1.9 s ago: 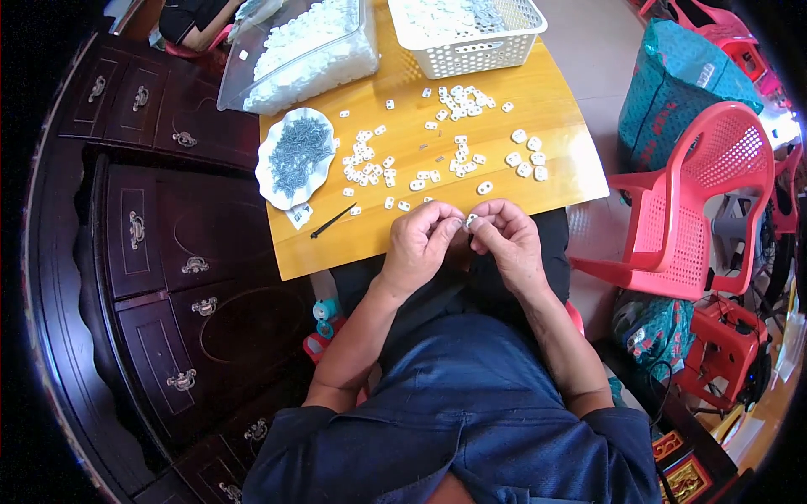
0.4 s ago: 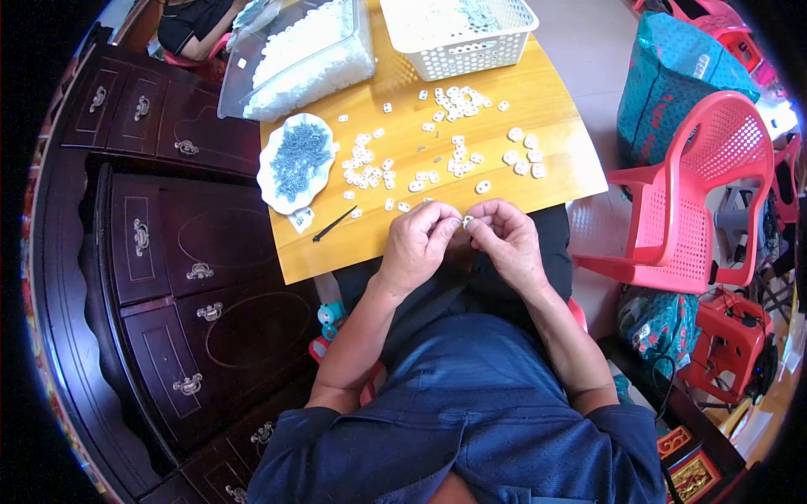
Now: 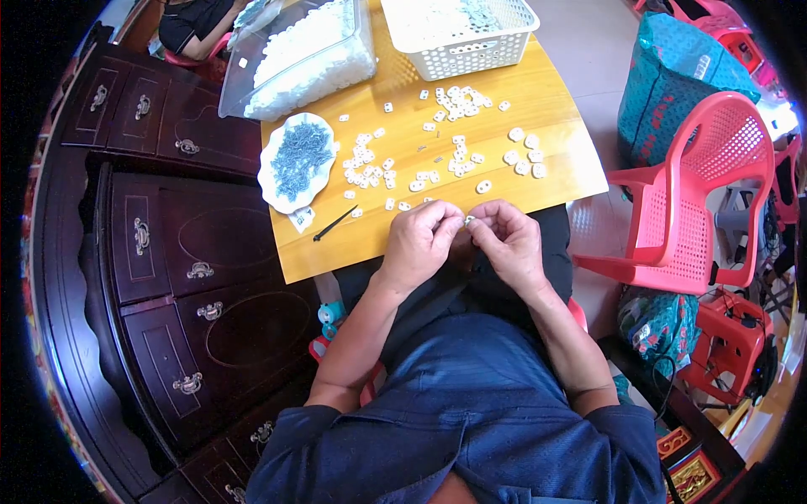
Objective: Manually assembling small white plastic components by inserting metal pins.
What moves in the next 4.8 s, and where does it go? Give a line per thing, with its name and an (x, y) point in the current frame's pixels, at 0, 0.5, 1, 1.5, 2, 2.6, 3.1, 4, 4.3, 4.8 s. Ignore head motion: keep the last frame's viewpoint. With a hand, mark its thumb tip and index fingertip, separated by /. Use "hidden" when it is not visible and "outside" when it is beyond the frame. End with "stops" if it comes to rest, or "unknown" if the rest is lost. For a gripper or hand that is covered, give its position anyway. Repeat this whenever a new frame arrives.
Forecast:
small white two-hole plastic insert: (469, 220) (475, 213) (501, 194) (508, 191) (505, 194) (493, 201) (486, 204) stops
white oval plastic shell: (483, 186) (483, 186) (483, 186) (483, 186) (473, 197) (468, 194) (470, 198) stops
left hand: (458, 218)/(455, 220) (463, 210)/(465, 208) (460, 191)/(463, 188) (483, 194)/(482, 182) (474, 203)/(473, 188) (469, 202)/(471, 181) (471, 205)/(476, 184) (473, 208)/(480, 188) (474, 210)/(481, 191) (470, 207)/(474, 191)
right hand: (472, 222)/(472, 218) (477, 215)/(477, 212) (504, 195)/(503, 189) (512, 192)/(511, 185) (510, 195)/(509, 188) (496, 201)/(496, 196) (491, 204)/(490, 198) stops

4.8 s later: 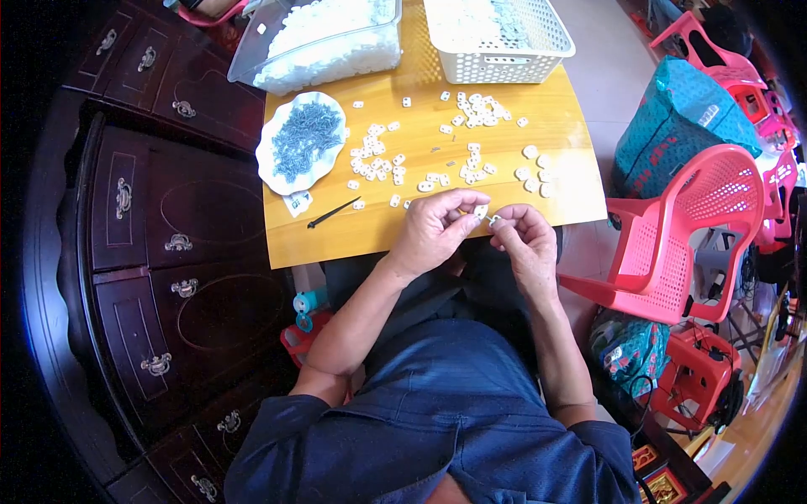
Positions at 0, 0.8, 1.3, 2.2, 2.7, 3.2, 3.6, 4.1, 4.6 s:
white oval plastic shell: (480, 212) (484, 221) (491, 216) (488, 221) (490, 215) (529, 199) stops
left hand: (476, 216)/(483, 201) (479, 224)/(492, 211) (493, 228)/(499, 195) (492, 229)/(494, 212) (481, 226)/(485, 200) (432, 215)/(433, 205) (440, 215)/(438, 210) (426, 208)/(422, 207) (386, 200)/(385, 188)
right hand: (497, 221)/(497, 215) (493, 222)/(490, 218) (498, 214)/(491, 213) (499, 215)/(488, 223) (505, 209)/(492, 217) (537, 192)/(544, 200) (527, 189)/(533, 192) (488, 187)/(495, 186) (435, 203)/(442, 198)

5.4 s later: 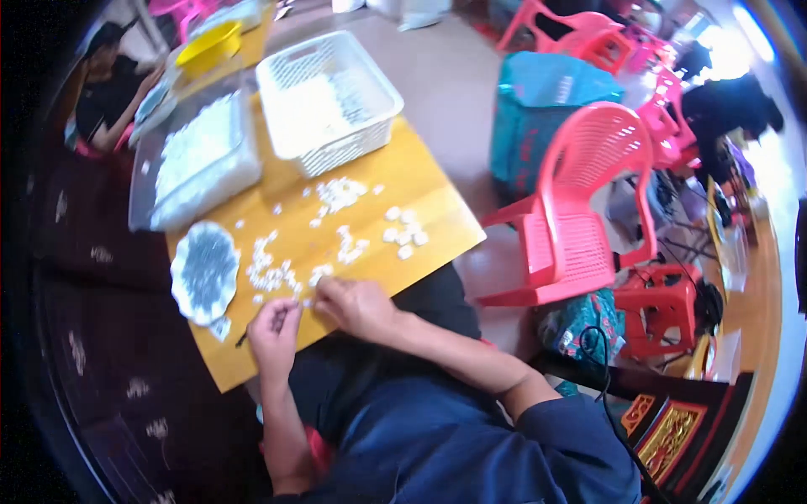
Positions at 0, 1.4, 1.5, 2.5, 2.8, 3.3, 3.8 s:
small white two-hole plastic insert: (308, 302) (344, 302) (345, 303) (347, 302) (345, 305) (348, 302) (360, 292)
left hand: (295, 309)/(293, 305) (328, 303)/(327, 302) (328, 303)/(327, 302) (332, 303)/(331, 302) (332, 304)/(331, 302) (330, 306)/(329, 297) (314, 292)/(307, 280)
right hand: (320, 305)/(329, 298) (344, 303)/(343, 301) (345, 303)/(344, 299) (349, 304)/(353, 295) (349, 304)/(354, 297) (353, 303)/(359, 295) (361, 295)/(366, 284)

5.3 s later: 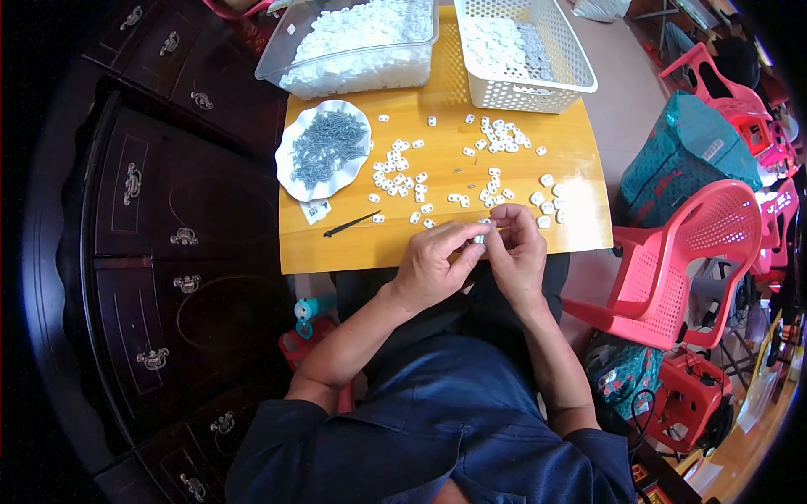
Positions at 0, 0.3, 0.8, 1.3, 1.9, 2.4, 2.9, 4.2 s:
small white two-hole plastic insert: (485, 223) (483, 228) (476, 235) (475, 236) (476, 238) (476, 239) (474, 242) hidden
white oval plastic shell: (479, 238) (460, 222) (462, 221) (467, 225) (469, 229) (472, 234) stops
left hand: (480, 248)/(486, 229) (460, 229)/(465, 211) (457, 228)/(465, 209) (462, 232)/(471, 213) (464, 236)/(474, 221) (466, 238)/(477, 224) (464, 240)/(475, 226) (477, 248)/(483, 219)
right hand: (488, 227)/(495, 213) (487, 231)/(492, 220) (480, 237)/(479, 228) (479, 238)/(479, 231) (480, 238)/(479, 233) (479, 238)/(486, 223) (477, 241)/(483, 229) (486, 231)/(479, 234)

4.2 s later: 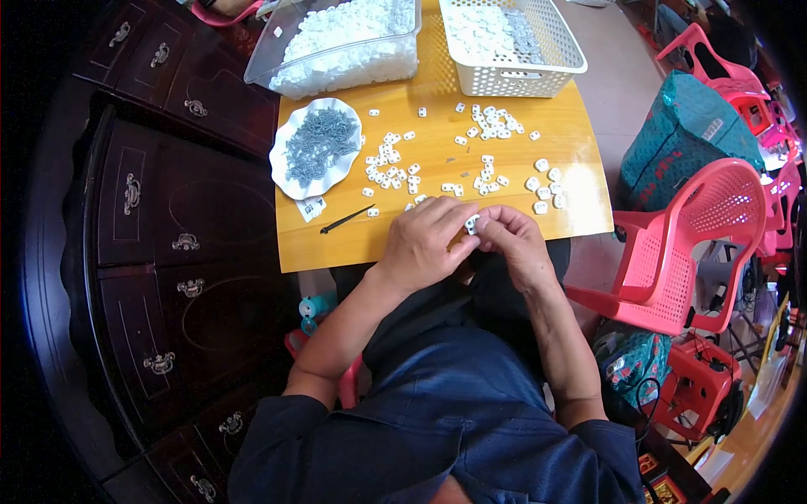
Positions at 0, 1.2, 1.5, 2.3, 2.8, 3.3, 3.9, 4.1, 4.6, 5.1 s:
white oval plastic shell: (472, 224) (472, 230) (475, 225) (545, 198) stops
left hand: (473, 238)/(477, 207) (475, 237)/(477, 216) (480, 230)/(481, 212) (455, 192)/(454, 182) (465, 176)/(459, 178) (475, 181)/(468, 181) (471, 203)/(467, 204) (471, 208)/(467, 209) (472, 213)/(468, 215) (456, 207)/(455, 207)
right hand: (481, 220)/(475, 223) (484, 225)/(476, 233) (488, 220)/(481, 228) (555, 195)/(563, 199) (666, 503)/(718, 452) unknown

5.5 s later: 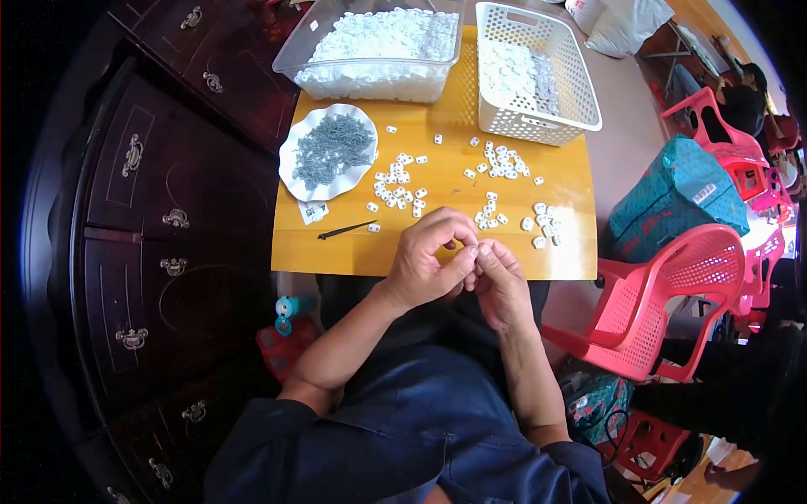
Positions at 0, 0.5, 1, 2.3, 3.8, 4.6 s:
left hand: (470, 248)/(470, 245) (470, 240)/(466, 239) (469, 235)/(462, 240) (456, 228)/(455, 232) stops
right hand: (485, 244)/(470, 249) (482, 242)/(475, 248) (480, 241)/(477, 244) (514, 192)/(508, 172) (532, 231)/(533, 218) (522, 214)/(527, 206)

